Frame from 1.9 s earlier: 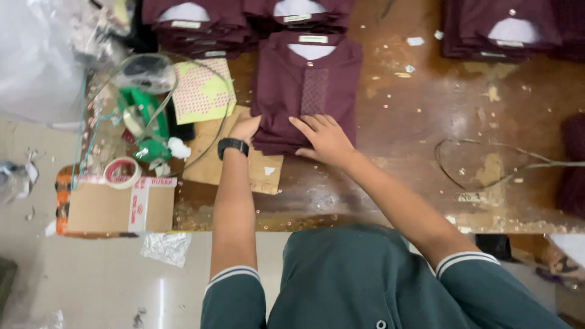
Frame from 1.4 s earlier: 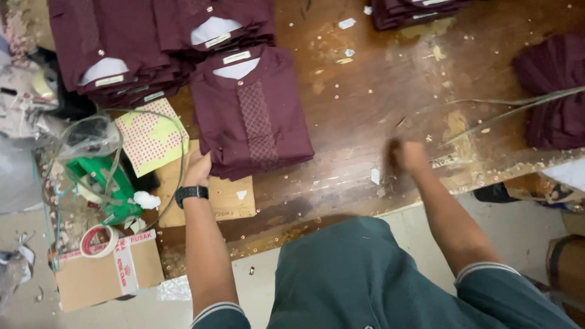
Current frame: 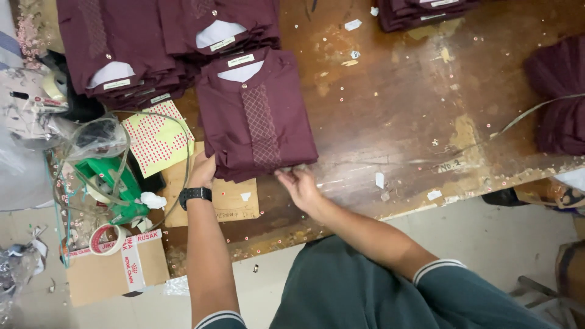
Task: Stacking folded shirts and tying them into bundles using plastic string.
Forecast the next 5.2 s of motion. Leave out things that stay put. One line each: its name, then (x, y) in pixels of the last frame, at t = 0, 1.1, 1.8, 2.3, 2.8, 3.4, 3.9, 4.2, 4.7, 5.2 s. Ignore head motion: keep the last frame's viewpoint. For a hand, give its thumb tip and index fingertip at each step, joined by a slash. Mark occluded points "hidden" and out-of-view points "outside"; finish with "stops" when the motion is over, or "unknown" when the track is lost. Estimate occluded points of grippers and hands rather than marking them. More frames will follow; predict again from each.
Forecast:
grey plastic string: (416, 162) (413, 153) (400, 164) (393, 164) (385, 157) (342, 214) stops
left hand: (231, 143)/(222, 145) (225, 140)/(223, 147) (311, 233)/(306, 229) (220, 215)/(218, 209) (213, 206)/(206, 195) (209, 176)/(213, 175) (206, 175)/(206, 171) (205, 174)/(207, 171) (180, 153)/(203, 154) (219, 143)/(218, 143)
right hand: (292, 168)/(289, 167) (421, 151)/(423, 148) (429, 141)/(431, 144) (491, 133)/(491, 132) (450, 132)/(459, 121) (265, 175)/(247, 147) (259, 167)/(249, 146) (263, 173)/(245, 147) (261, 161)/(243, 137) (262, 201)/(258, 189)

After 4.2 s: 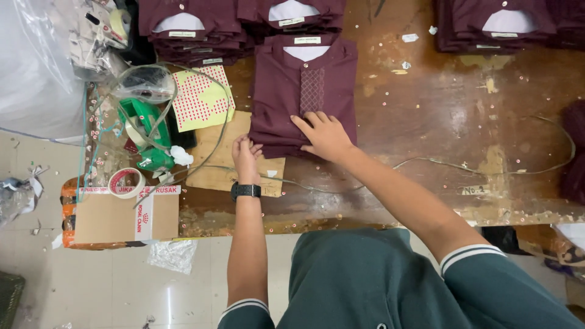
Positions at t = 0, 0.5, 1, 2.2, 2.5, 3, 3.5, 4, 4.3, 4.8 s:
batch of folded maroon shirts: (304, 91) (304, 91) (306, 92) (305, 97) (304, 99) (305, 100) (312, 109) (415, 155) (418, 170) (415, 167)
left hand: (247, 137)/(248, 136) (234, 109)/(249, 119) (272, 109)/(268, 110) (277, 113)/(267, 104) (280, 122)/(270, 109) (281, 128)/(271, 114) (295, 143)/(279, 125) (394, 191)/(382, 177) (400, 195)/(386, 183) (345, 188)/(337, 184)
right hand: (305, 149)/(295, 119) (306, 137)/(296, 109) (298, 175)/(296, 163) (360, 104)/(345, 113) (346, 158)/(346, 156) (365, 147)/(345, 136) (348, 122)/(347, 113) (457, 175)/(455, 161) (456, 187)/(455, 177) (423, 151)/(433, 142)

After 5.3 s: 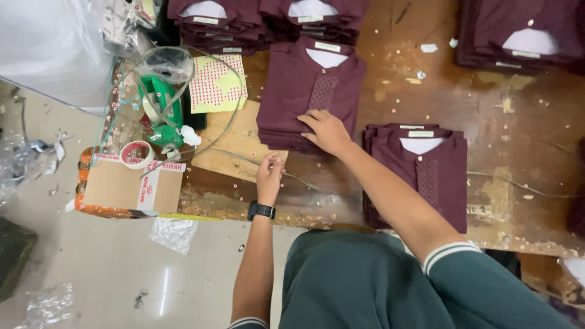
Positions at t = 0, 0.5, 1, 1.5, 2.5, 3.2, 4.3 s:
batch of folded maroon shirts: (313, 94) (316, 87) (315, 90) (316, 95) (425, 182) (420, 177) (420, 177)
left hand: (277, 159)/(277, 154) (253, 114)/(260, 120) (283, 103)/(275, 99) (281, 116)/(274, 110) (397, 211)/(390, 197) (327, 189)/(325, 183) (272, 154)/(273, 149)
right hand: (305, 135)/(301, 119) (310, 125)/(305, 110) (312, 143)/(307, 139) (352, 94)/(348, 101) (461, 206)/(462, 183) (358, 154)/(364, 133) (298, 143)/(289, 120)

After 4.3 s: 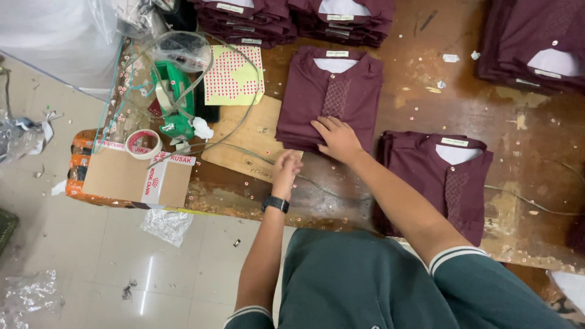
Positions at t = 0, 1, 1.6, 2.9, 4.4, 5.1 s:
batch of folded maroon shirts: (331, 99) (332, 97) (331, 102) (440, 189) (440, 189) (447, 190)
left hand: (292, 156)/(292, 151) (310, 110)/(301, 106) (308, 118)/(302, 103) (439, 222)/(427, 204) (411, 223)/(396, 210) (310, 156)/(305, 153)
right hand: (321, 147)/(314, 122) (336, 151)/(331, 149) (359, 114)/(364, 113) (477, 232)/(490, 206) (458, 234)/(453, 223) (320, 145)/(315, 129)

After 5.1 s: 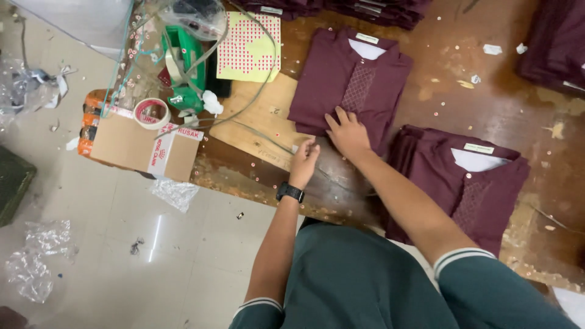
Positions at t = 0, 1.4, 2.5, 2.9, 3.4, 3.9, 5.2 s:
grey plastic string: (343, 186) (343, 186) (343, 186) (343, 186) (343, 186) (363, 192) (558, 226)
batch of folded maroon shirts: (352, 84) (356, 80) (397, 116) (520, 211) (525, 227) (533, 239) (533, 239)
left hand: (318, 144)/(314, 140) (327, 97)/(319, 89) (346, 149)/(345, 132) (448, 229)/(448, 207) (452, 231)/(440, 202) (376, 202)/(379, 184) outside
right hand: (330, 133)/(327, 116) (385, 140)/(375, 144) (422, 144)/(424, 128) (531, 232)/(534, 216) (526, 242)/(525, 225) (507, 208)/(517, 186) outside

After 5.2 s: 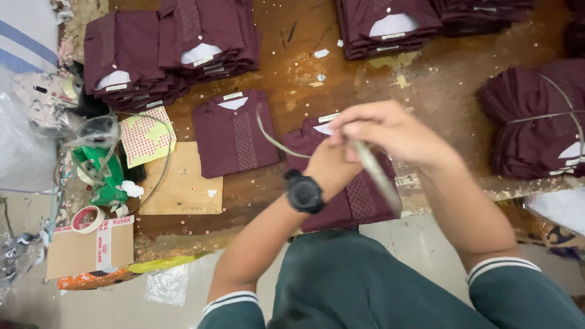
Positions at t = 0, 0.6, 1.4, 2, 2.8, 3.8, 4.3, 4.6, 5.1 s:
grey plastic string: (361, 151) (361, 146) (341, 156) (346, 165) (349, 167) (348, 171) (341, 167) (339, 171) (354, 187)
batch of folded maroon shirts: (346, 181) (346, 181) (346, 181) (346, 181) (346, 181) (343, 172) (338, 165) (332, 173) (353, 183)
left hand: (373, 154)/(369, 140) (355, 146)/(344, 146) (334, 154)/(335, 162) (274, 182)/(273, 186) (327, 165)/(332, 160) (282, 183)/(277, 187) (353, 227)/(354, 233) (339, 226)/(345, 235) (308, 189)/(311, 200)
right hand: (346, 127)/(330, 125) (325, 173)/(324, 160) (348, 177)/(357, 147) (445, 152)/(443, 158) (382, 179)/(379, 164) (421, 165)/(427, 175) (333, 98)/(351, 95) (327, 123)/(330, 127) (388, 154)/(387, 158)

